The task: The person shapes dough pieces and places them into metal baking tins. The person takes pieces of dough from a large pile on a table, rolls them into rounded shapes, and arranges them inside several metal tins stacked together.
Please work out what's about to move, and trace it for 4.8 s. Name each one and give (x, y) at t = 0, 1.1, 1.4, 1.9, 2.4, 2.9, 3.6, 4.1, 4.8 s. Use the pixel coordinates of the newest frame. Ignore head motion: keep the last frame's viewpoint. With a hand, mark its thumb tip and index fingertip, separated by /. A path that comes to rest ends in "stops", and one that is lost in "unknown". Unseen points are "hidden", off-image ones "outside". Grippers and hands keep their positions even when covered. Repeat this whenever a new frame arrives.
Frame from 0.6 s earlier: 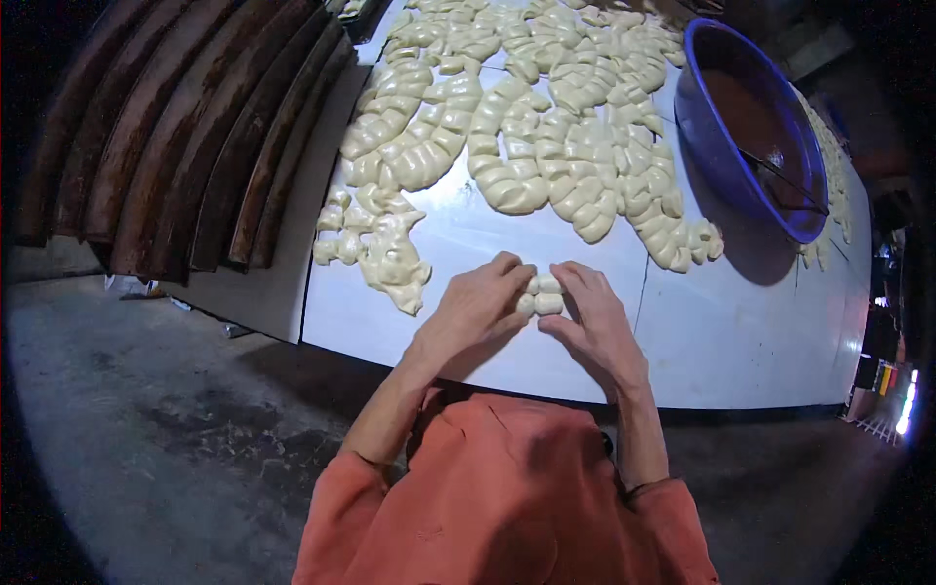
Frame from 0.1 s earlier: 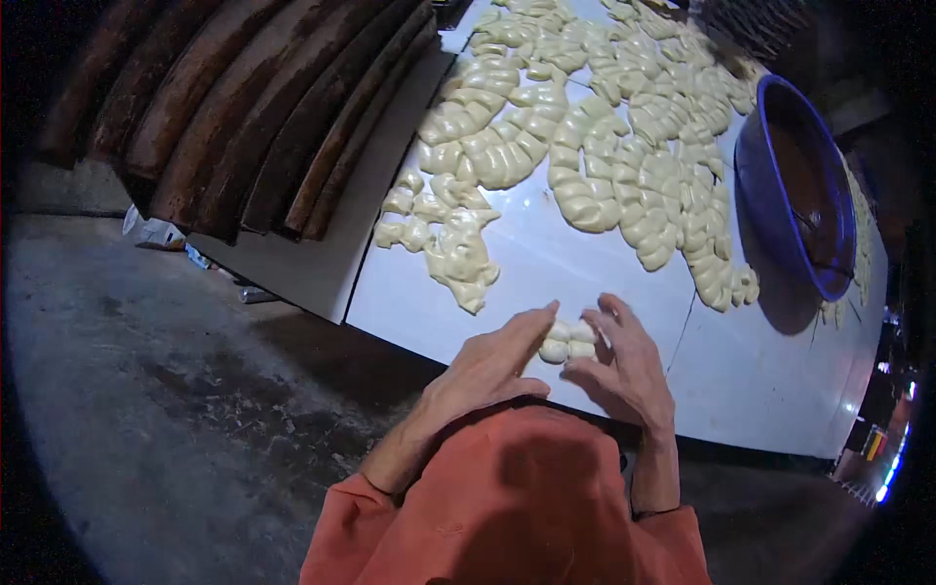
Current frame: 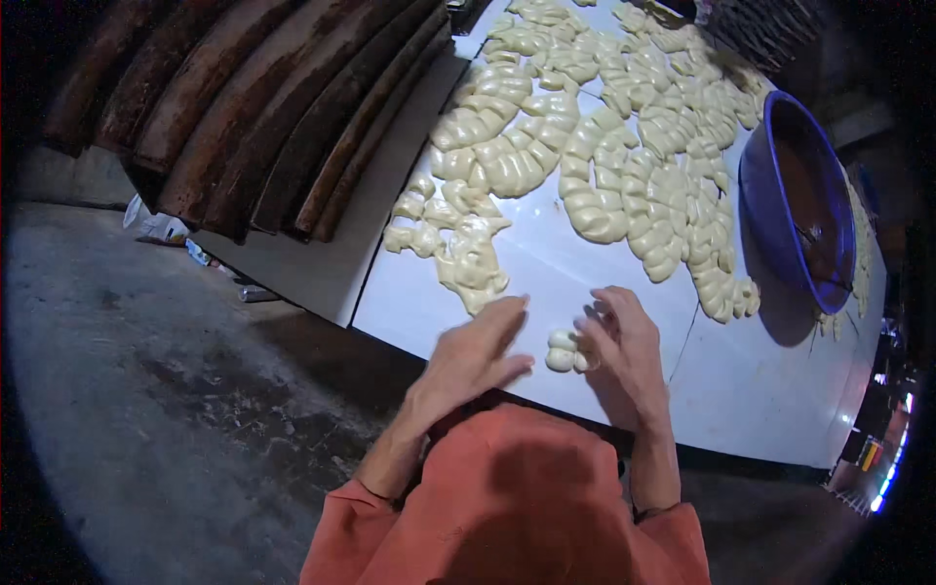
small pale dough piece: (472, 246) (539, 269) (530, 266) (542, 259) (559, 254) (553, 258) (558, 271) (599, 261) (726, 302)
left hand: (528, 361)/(521, 301) (477, 190)/(483, 178) (489, 229)/(491, 196) (526, 276)/(523, 198) (544, 279)/(539, 217) (538, 282)/(526, 207) (521, 267)/(534, 241) (588, 279)/(587, 260) (731, 334)/(706, 248)
right hand: (582, 326)/(596, 294) (566, 264)/(571, 249) (537, 273)/(545, 255) (546, 273)/(553, 262) (551, 259)/(551, 249) (542, 266)/(541, 251) (553, 279)/(552, 271) (597, 268)/(591, 249) (746, 291)/(739, 281)

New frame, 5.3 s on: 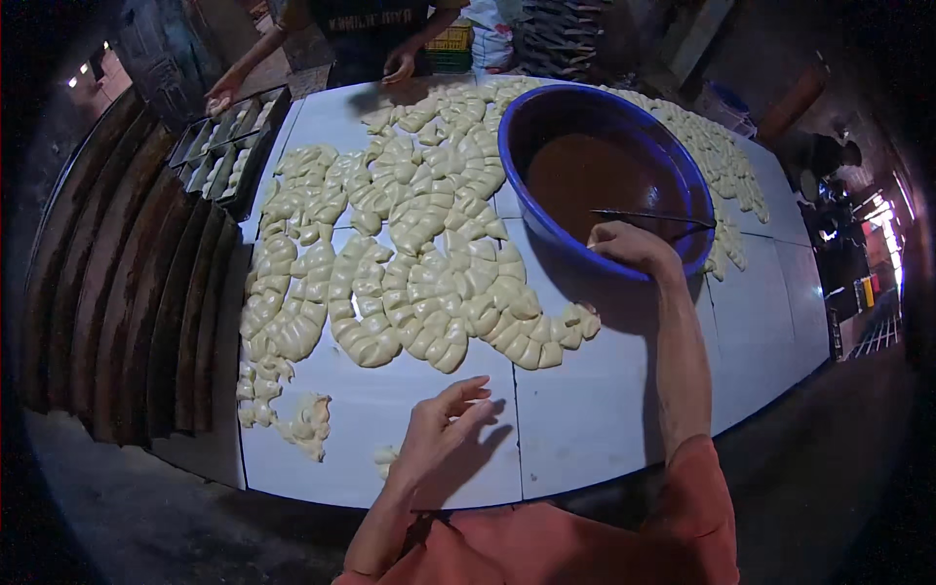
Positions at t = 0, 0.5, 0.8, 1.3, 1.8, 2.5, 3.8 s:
small pale dough piece: (595, 238) (596, 258) (497, 354) (435, 364) (434, 377) (446, 434) hidden
left hand: (488, 406)/(485, 381) (528, 370)/(533, 355) (470, 358)/(490, 356) (429, 364)/(431, 353) (422, 382)/(428, 369) (409, 424)/(408, 403) (319, 419)/(302, 387)
right hand: (591, 252)/(595, 254) (600, 228)/(596, 238) (509, 340)/(503, 326) (442, 373)/(440, 361) (438, 381)/(444, 363) (458, 439)/(455, 426) (329, 414)/(325, 388)

